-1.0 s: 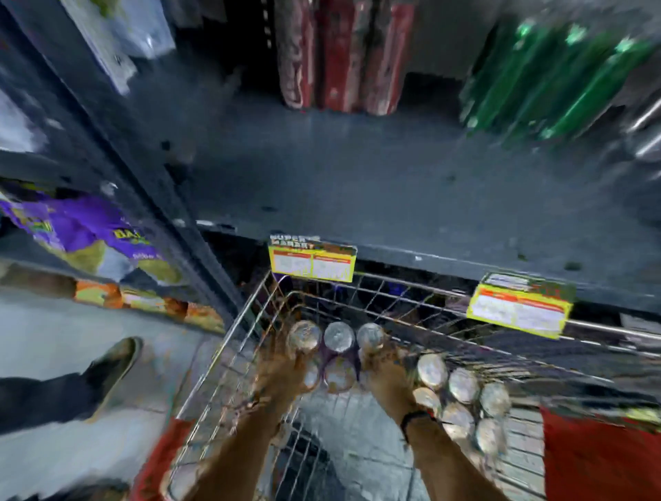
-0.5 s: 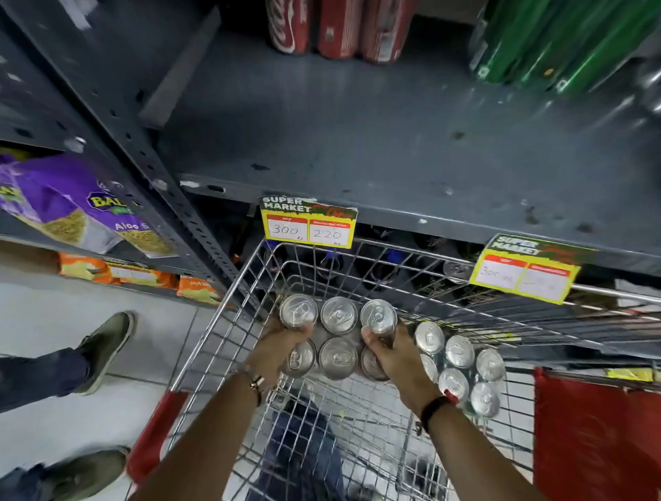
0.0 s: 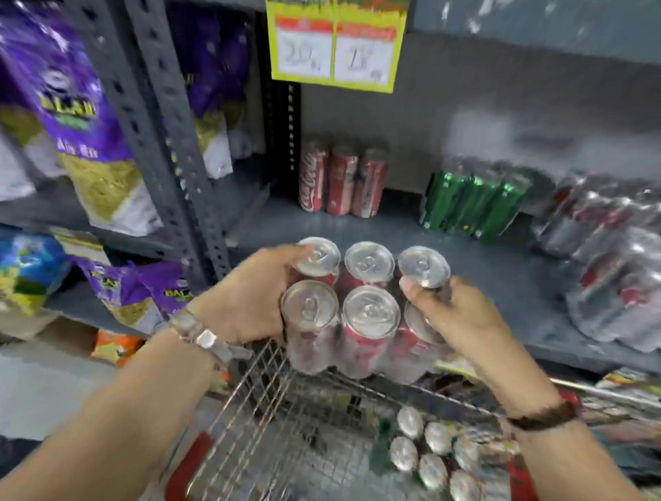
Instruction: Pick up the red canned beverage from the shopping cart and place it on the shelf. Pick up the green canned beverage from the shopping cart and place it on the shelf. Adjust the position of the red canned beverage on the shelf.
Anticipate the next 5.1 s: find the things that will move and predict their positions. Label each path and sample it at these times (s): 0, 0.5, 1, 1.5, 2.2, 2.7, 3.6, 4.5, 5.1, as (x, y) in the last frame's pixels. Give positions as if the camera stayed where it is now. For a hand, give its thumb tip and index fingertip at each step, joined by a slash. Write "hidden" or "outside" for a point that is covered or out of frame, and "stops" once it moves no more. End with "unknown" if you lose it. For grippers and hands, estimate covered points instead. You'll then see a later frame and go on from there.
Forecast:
red Coca-Cola can six-pack: (362, 308) (327, 235) (307, 228) (307, 228) (307, 228) (307, 228) (307, 228) (307, 228) (326, 231)
green soda can six-pack: (434, 455) (434, 455) (434, 455) (434, 448) (544, 340) (486, 246) (489, 264) (493, 264) (498, 265)
left hand: (324, 256)/(341, 266) (305, 176)/(314, 181) (401, 386)/(382, 358) (417, 446)/(407, 422) (484, 321)/(498, 329) (467, 231)/(478, 232) (454, 309)/(430, 280) (450, 310)/(430, 277) (308, 276)/(283, 246)
right hand: (399, 277)/(417, 292) (355, 187)/(368, 199) (450, 394)/(452, 408) (452, 464)/(453, 462) (587, 332)/(590, 362) (529, 221)/(523, 227) (495, 317)/(520, 294) (509, 315)/(544, 293) (341, 270)/(375, 238)

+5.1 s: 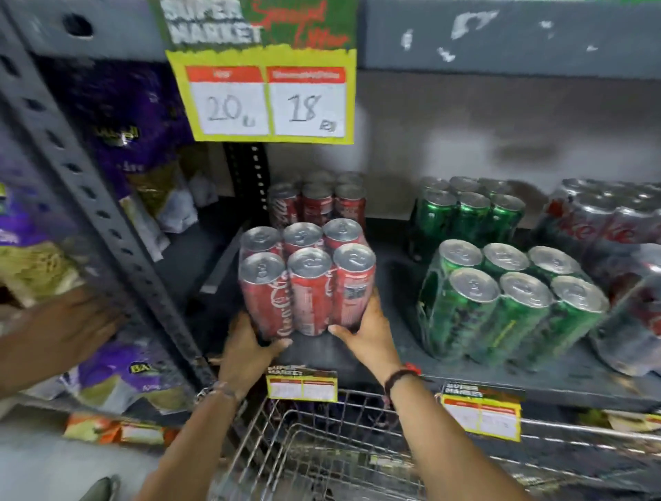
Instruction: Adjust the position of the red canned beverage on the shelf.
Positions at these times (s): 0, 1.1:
left hand: (291, 339)/(258, 305) (274, 345)/(253, 311)
right hand: (328, 327)/(362, 283) (321, 348)/(351, 319)

